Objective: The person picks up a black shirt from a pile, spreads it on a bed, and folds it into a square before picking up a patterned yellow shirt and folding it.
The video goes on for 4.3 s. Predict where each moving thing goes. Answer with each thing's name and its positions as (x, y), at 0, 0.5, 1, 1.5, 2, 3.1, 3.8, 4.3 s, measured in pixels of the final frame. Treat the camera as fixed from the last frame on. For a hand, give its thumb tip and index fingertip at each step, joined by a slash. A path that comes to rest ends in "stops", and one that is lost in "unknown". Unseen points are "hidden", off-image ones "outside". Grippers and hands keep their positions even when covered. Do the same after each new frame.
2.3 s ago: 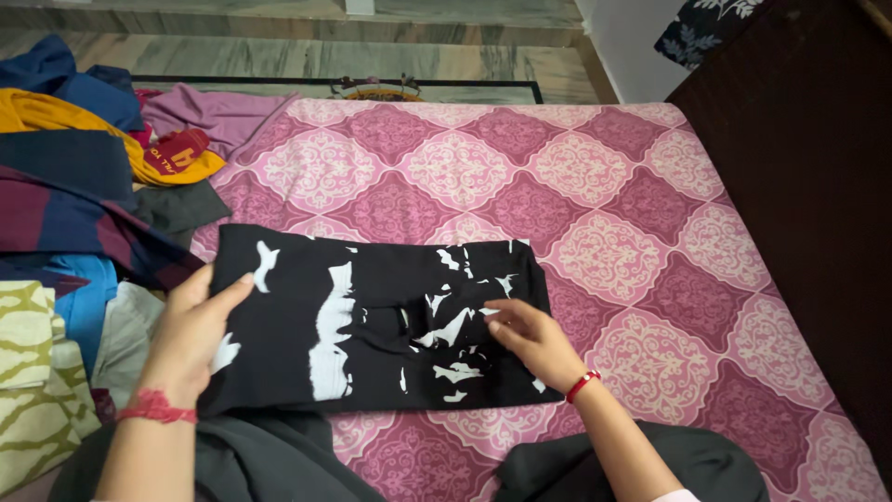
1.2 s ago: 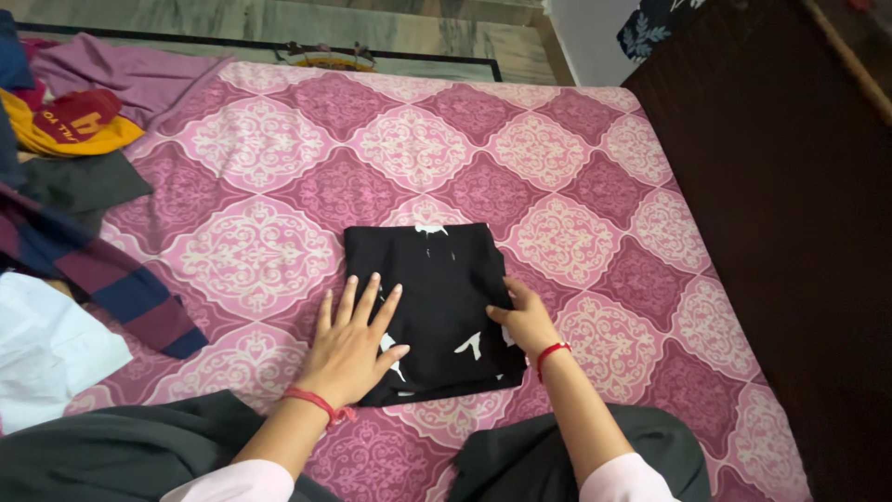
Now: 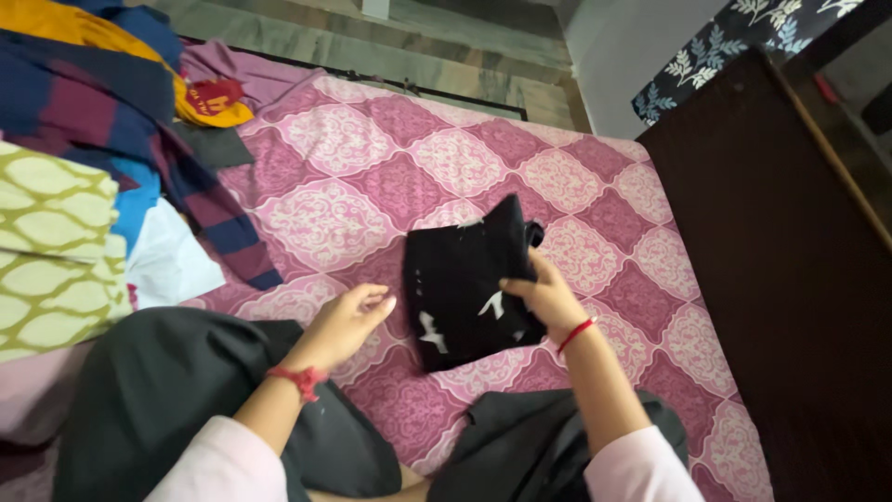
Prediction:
black T-shirt with white print: (467, 287) (415, 258) (416, 290) (419, 298) (432, 296) (631, 284) (656, 258) (646, 226)
left hand: (391, 303)/(386, 289) (329, 259)/(348, 271) (342, 295)/(329, 295) (347, 312)/(325, 302) (397, 314)/(393, 309) (597, 338)/(586, 284) (582, 286)/(576, 250) (591, 280)/(585, 245)
right hand: (500, 286)/(500, 251) (444, 305)/(412, 272) (473, 345)/(489, 322) (465, 365)/(481, 358) (503, 344)/(478, 343) (653, 298)/(646, 288) (679, 264)/(672, 252) (671, 246)/(663, 240)

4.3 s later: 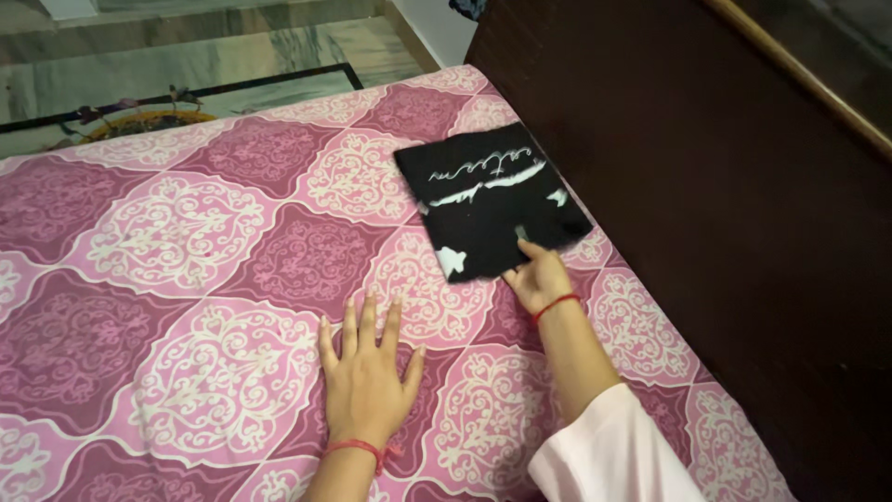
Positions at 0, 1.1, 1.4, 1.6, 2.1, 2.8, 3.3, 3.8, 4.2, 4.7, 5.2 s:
yellow-green patterned shirt: outside outside outside outside outside hidden hidden outside outside outside (197, 446)
left hand: (421, 349)/(394, 298) (414, 354)/(387, 304) (394, 428)/(380, 364) outside/(330, 435) outside unknown
right hand: (525, 226)/(514, 216) (485, 279)/(524, 230) (409, 362)/(428, 291) (368, 425)/(379, 343) outside unknown

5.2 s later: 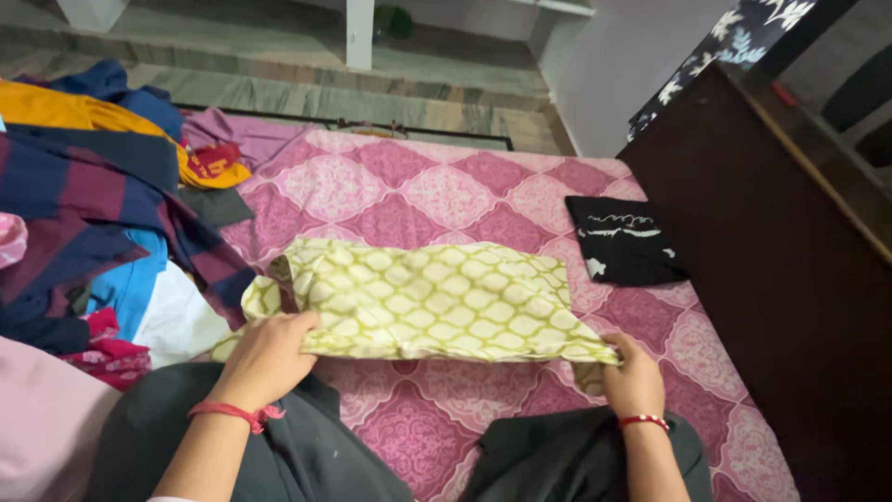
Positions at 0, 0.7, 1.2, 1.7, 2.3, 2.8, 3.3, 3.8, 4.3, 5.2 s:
yellow-green patterned shirt: (432, 304) (418, 335) (416, 339) (413, 348) (410, 309) (411, 316) (405, 297) (421, 254) (427, 252) (430, 257)
left hand: (306, 354)/(313, 327) (311, 301)/(302, 306) (315, 253)/(305, 240) (323, 283)/(327, 267) (295, 204)/(264, 165) (302, 231)/(264, 214) (271, 185)/(273, 182) (319, 207)/(288, 170) (323, 255)/(313, 244) (345, 327)/(332, 284)
right hand: (610, 357)/(606, 334) (571, 344)/(564, 351) (562, 333)/(569, 336) (540, 300)/(571, 267) (561, 271)/(587, 242) (537, 266)/(565, 241) (539, 245)/(538, 221) (537, 254)/(561, 222) (535, 312)/(554, 271) (509, 352)/(515, 317)

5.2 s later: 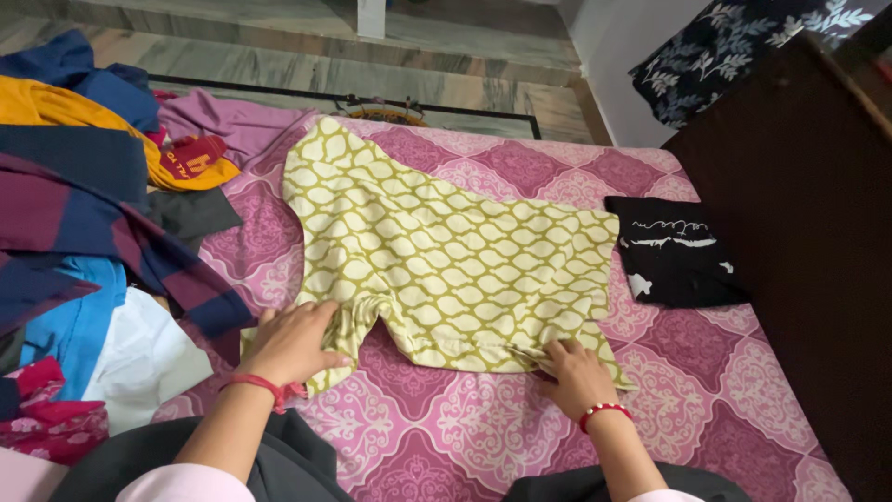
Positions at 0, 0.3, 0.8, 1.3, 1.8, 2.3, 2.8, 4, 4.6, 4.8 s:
yellow-green patterned shirt: (449, 272) (448, 265) (447, 259) (445, 288) (433, 294) (434, 275) (433, 273) (435, 274) (425, 273) (426, 275)
left hand: (347, 360)/(334, 306) (304, 331)/(314, 309) (199, 279)/(210, 276) (244, 360)/(280, 349) (263, 424)/(267, 377) (255, 357)/(263, 342) (279, 322)/(274, 298) (267, 346)/(256, 303) (216, 257)/(210, 218) (236, 286)/(205, 259)
right hand: (540, 388)/(548, 345) (561, 382)/(559, 351) (661, 350)/(656, 323) (670, 406)/(626, 376) (656, 424)/(630, 410) (650, 368)/(645, 358) (623, 322)/(627, 316) (609, 335)/(624, 318) (462, 369)/(469, 316) (462, 367)/(468, 316)

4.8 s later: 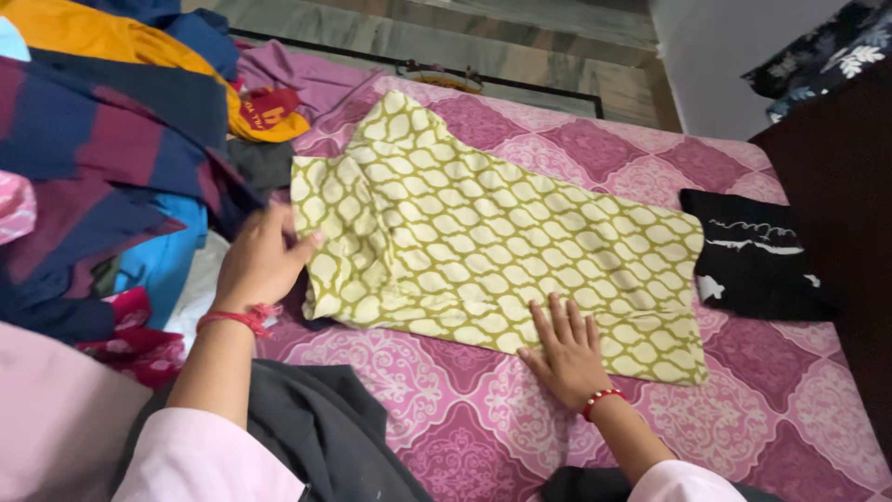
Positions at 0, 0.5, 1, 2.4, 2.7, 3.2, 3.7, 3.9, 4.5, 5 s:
yellow-green patterned shirt: (502, 254) (495, 249) (494, 253) (478, 293) (479, 291) (492, 292) (506, 292) (509, 293) (509, 294) (492, 296)
left hand: (322, 240)/(295, 210) (334, 280)/(329, 261) (333, 302)/(330, 278) (322, 276)/(294, 280) (330, 245)/(306, 256) (336, 233)/(328, 227) (426, 372)/(459, 324) (390, 311)/(394, 284) (302, 349)/(291, 324) (321, 338)/(308, 302)
right hand: (521, 352)/(534, 302) (622, 332)/(668, 304) (682, 363)/(696, 363) (665, 351)/(688, 324) (518, 348)/(539, 308) (521, 344)/(538, 307) (521, 346)/(538, 310) (520, 347)/(538, 311) (518, 345)/(535, 310) (564, 359)/(576, 325)

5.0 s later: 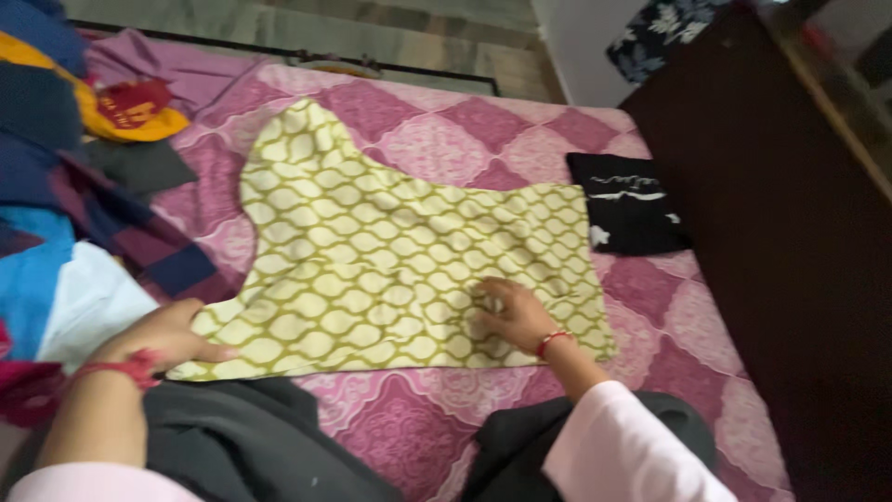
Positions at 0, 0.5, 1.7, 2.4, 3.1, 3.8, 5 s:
yellow-green patterned shirt: (404, 272) (414, 266) (416, 284) (401, 272) (398, 260) (391, 292) (387, 301)
left hand: (232, 353)/(209, 320) (228, 311)/(218, 289) (248, 331)/(230, 339) (381, 285)/(388, 238) (386, 271)/(392, 227) (382, 282)/(387, 239) (258, 113)/(260, 111)
right hand: (480, 315)/(486, 282) (585, 332)/(597, 336) (603, 325)/(616, 296) (564, 217)/(571, 173) (561, 202)/(562, 193) (565, 313)/(564, 295) (515, 314)/(541, 277)

